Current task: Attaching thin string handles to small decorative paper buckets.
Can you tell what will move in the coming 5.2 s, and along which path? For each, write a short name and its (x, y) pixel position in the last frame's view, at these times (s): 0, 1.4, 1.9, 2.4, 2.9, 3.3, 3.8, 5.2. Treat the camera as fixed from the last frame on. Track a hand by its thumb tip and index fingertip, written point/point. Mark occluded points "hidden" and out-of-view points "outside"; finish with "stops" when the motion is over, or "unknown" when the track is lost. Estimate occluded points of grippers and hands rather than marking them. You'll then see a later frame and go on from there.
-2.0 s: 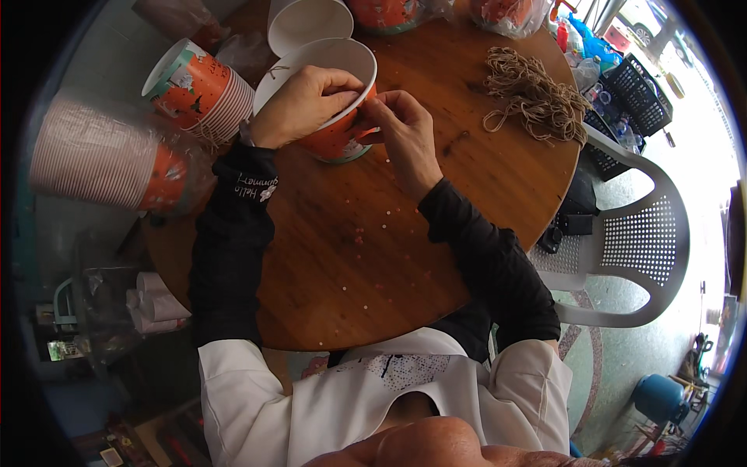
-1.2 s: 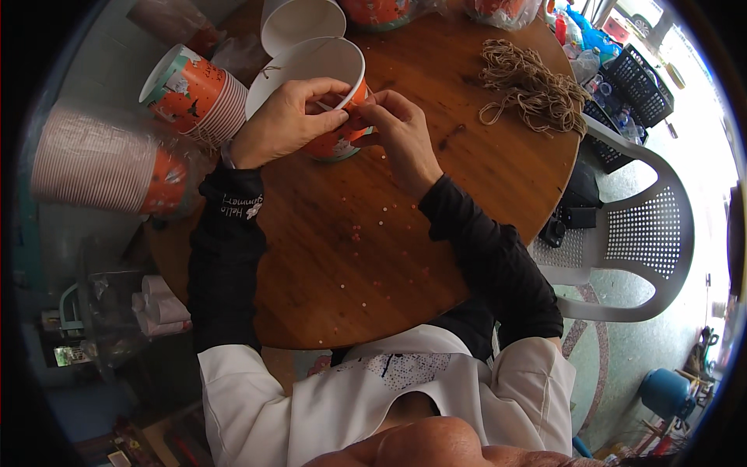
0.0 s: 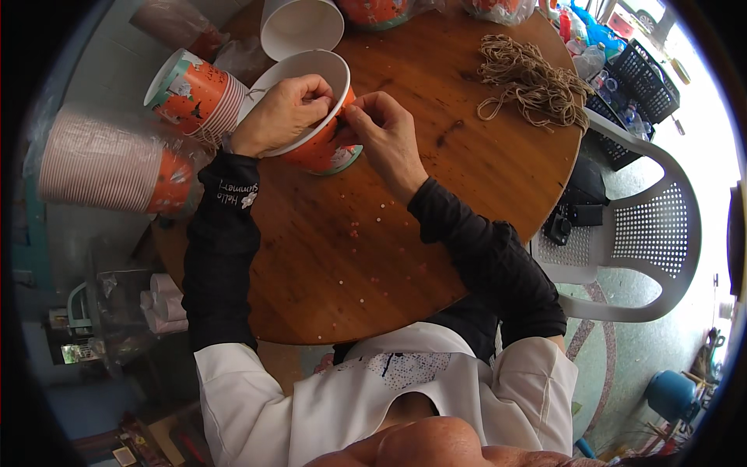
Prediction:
orange paper bucket: (306, 113) (299, 104) (321, 93) (318, 92) (307, 94) (310, 94) (296, 98) (297, 92)
thin twine string: (252, 93) (299, 85) (321, 60) (338, 75) (317, 98) (318, 100) (318, 91) (311, 84)
left hand: (330, 101)/(338, 103) (301, 107)/(309, 98) (289, 83)/(297, 83) (340, 123)/(345, 118) (308, 98)/(321, 96) (307, 96)/(320, 95) (288, 97)/(299, 101) (314, 106)/(313, 98)
right hand: (351, 105)/(353, 112) (305, 97)/(303, 91) (346, 94)/(343, 81) (348, 95)/(349, 81) (343, 106)/(339, 90) (352, 97)/(348, 93) (370, 78)/(368, 73) (339, 106)/(338, 96)

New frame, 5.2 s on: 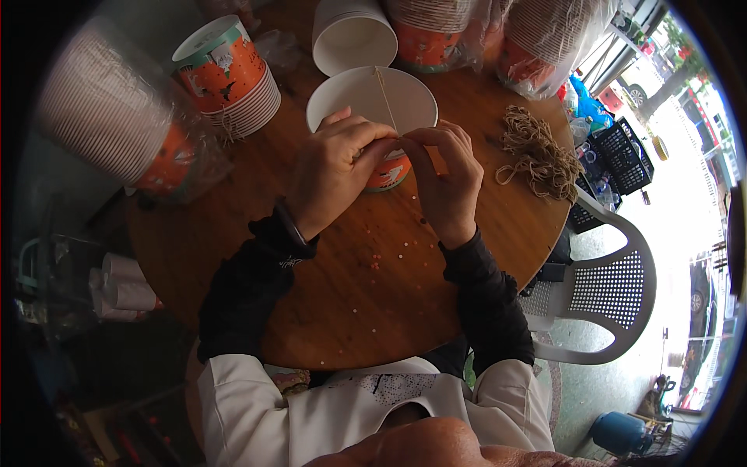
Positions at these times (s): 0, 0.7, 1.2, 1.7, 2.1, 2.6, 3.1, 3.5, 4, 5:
orange paper bucket: (373, 117) (386, 126) (383, 132) (383, 146) (375, 130) (404, 146) (396, 141) (344, 105) (211, 4) (226, 52)
thin twine string: (391, 114) (399, 119) (402, 132) (396, 151) (402, 118) (431, 163) (423, 161) (350, 133) (178, 55) hidden
left hand: (387, 137)/(390, 129) (392, 141)/(400, 144) (385, 176)/(384, 173) (364, 159)/(362, 155) (403, 160)/(400, 151) (393, 187)/(384, 183) (390, 188)/(390, 177) (329, 124)/(328, 120) (169, 49)/(168, 52) (209, 32)/(191, 12)
right hand: (409, 145)/(414, 137) (410, 150)/(413, 134) (419, 139)/(422, 127) (425, 138)/(426, 133) (414, 144)/(414, 138) (490, 107)/(503, 99) (475, 113)/(478, 107) (391, 171)/(385, 149) (402, 159)/(402, 137) (377, 181)/(374, 166)

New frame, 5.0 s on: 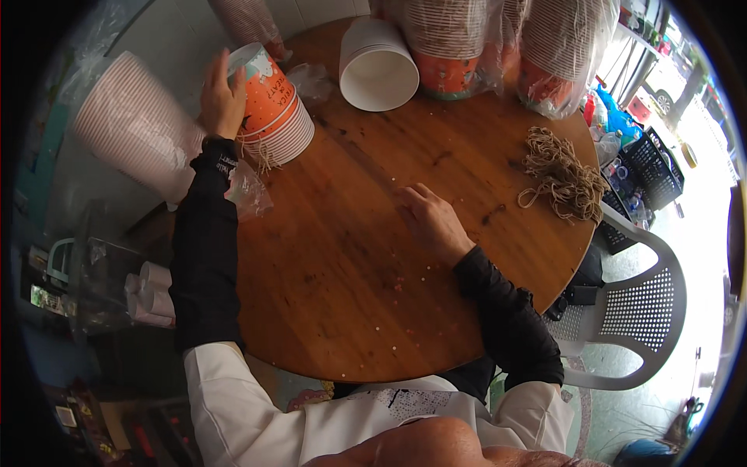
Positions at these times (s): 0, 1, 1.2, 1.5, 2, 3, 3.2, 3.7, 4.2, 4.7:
orange paper bucket: (379, 77) (377, 82) (386, 88) (372, 113) (382, 131) (459, 109) stops
thin twine string: hidden hidden hidden hidden (524, 199) (494, 241) (501, 204) (538, 197) (539, 196) (515, 184)
left hand: (244, 70)/(226, 52) (353, 103)/(345, 103) (358, 109)/(350, 104) (342, 124)/(337, 119) (357, 170)/(350, 170) (407, 204)/(402, 206) (454, 201)/(455, 199) (523, 188)/(528, 183) (526, 173)/(537, 194) (520, 172)/(504, 183)
right hand: (403, 208)/(400, 194) (412, 92)/(421, 87) (418, 100)/(424, 92) (425, 131)/(425, 119) (536, 187)/(540, 186) (498, 228)/(498, 221) (515, 201)/(518, 195) (552, 172)/(556, 167) (554, 168)/(558, 163) (518, 187)/(515, 183)

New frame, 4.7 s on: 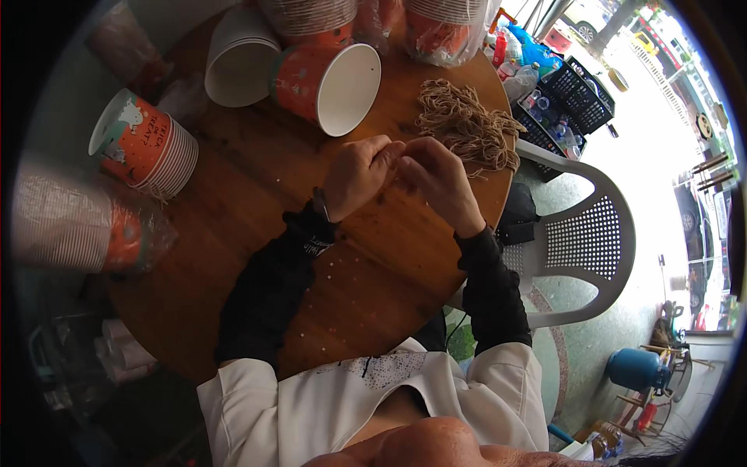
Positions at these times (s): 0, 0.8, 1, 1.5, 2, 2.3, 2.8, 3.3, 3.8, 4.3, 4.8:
orange paper bucket: (328, 88) (328, 88) (328, 88) (312, 94) (242, 160) (241, 159) (262, 153) (266, 152) (276, 151) (295, 152) (285, 152)
thin twine string: (403, 156) (389, 147) (389, 147) (413, 164) (402, 168) (380, 178) (377, 186) (378, 188) (379, 186) (377, 186) (379, 179)
left hand: (404, 143)/(391, 157) (389, 143)/(380, 160) (388, 146)/(381, 149) (360, 152)/(340, 113) (267, 200)/(261, 193) (287, 199)/(294, 180) (305, 212)/(300, 205) (307, 213)/(301, 211) (305, 209)/(304, 192) (299, 206)/(305, 192) (290, 199)/(295, 195)
right hand: (405, 159)/(403, 154) (396, 155)/(398, 152) (398, 152)/(400, 147) (414, 136)/(413, 138) (342, 167)/(337, 171) (314, 182)/(312, 187) (315, 198)/(315, 196) (313, 199)/(316, 197) (314, 200)/(319, 195) (315, 208)/(320, 199) (314, 211)/(321, 189)

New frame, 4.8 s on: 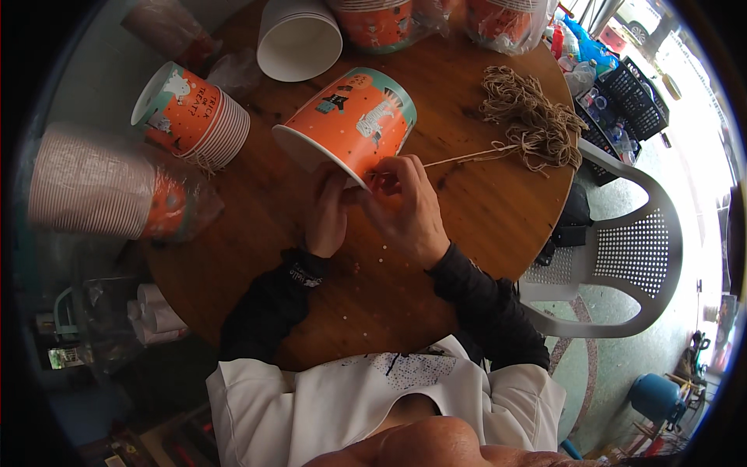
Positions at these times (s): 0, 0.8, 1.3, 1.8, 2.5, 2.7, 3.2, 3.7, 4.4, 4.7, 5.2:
orange paper bucket: (347, 125) (317, 108) (326, 110) (322, 112) (310, 114) (317, 114) (332, 116) stops
thin twine string: (444, 162) (453, 156) (470, 145) (454, 152) (395, 153) (393, 152) (464, 151) (454, 152) stops
left hand: (347, 175)/(354, 172) (368, 153)/(370, 144) (381, 163)/(382, 160) (377, 157)/(382, 151) (360, 161)/(364, 151) (363, 166)/(360, 157) (379, 152)/(393, 150) (380, 155)/(389, 153) (384, 162)/(386, 156) stops
right hand: (373, 190)/(382, 167) (407, 171)/(405, 164) (412, 147)/(411, 142) (395, 168)/(398, 157) (403, 153)/(408, 153) (407, 147)/(413, 147) (390, 171)/(390, 159) (394, 168)/(399, 156) (402, 171)/(405, 161) stops

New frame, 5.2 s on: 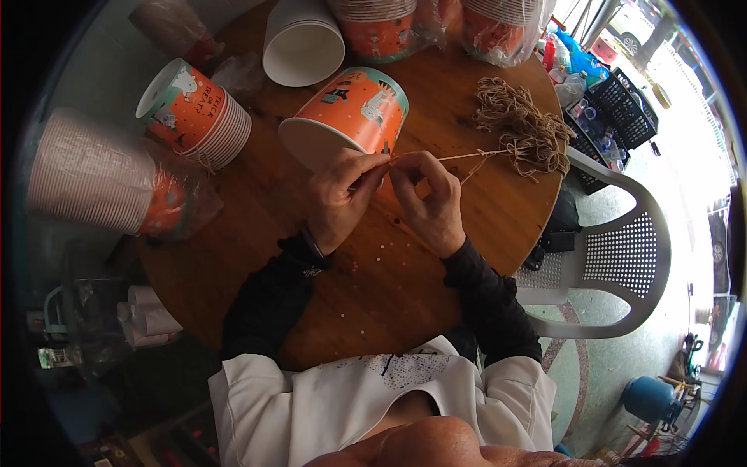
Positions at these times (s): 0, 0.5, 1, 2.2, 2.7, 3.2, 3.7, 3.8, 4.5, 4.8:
orange paper bucket: (345, 119) (346, 120) (378, 114) (375, 111) (399, 126) (394, 153) (375, 181) (379, 180) (321, 154) (281, 140)
thin twine string: (451, 158) (445, 158) (450, 158) (459, 158) (438, 159) (402, 119) (356, 109) (361, 92) (338, 97) (370, 110)
left hand: (384, 166)/(388, 154) (377, 170)/(382, 170) (374, 164)/(385, 170) (399, 179)/(401, 163) (376, 164)/(384, 156) (346, 123)/(341, 116) (320, 108)/(312, 108) (322, 109)/(315, 110) (275, 115)/(273, 113) (232, 121)/(232, 119)
right hand: (399, 176)/(400, 166) (393, 177)/(398, 168) (396, 176)/(397, 162) (407, 167)/(408, 152) (491, 147)/(498, 129) (460, 113)/(462, 102) (404, 68)/(403, 57) (392, 64)/(390, 54) (403, 94)/(399, 84) (501, 125)/(500, 122)

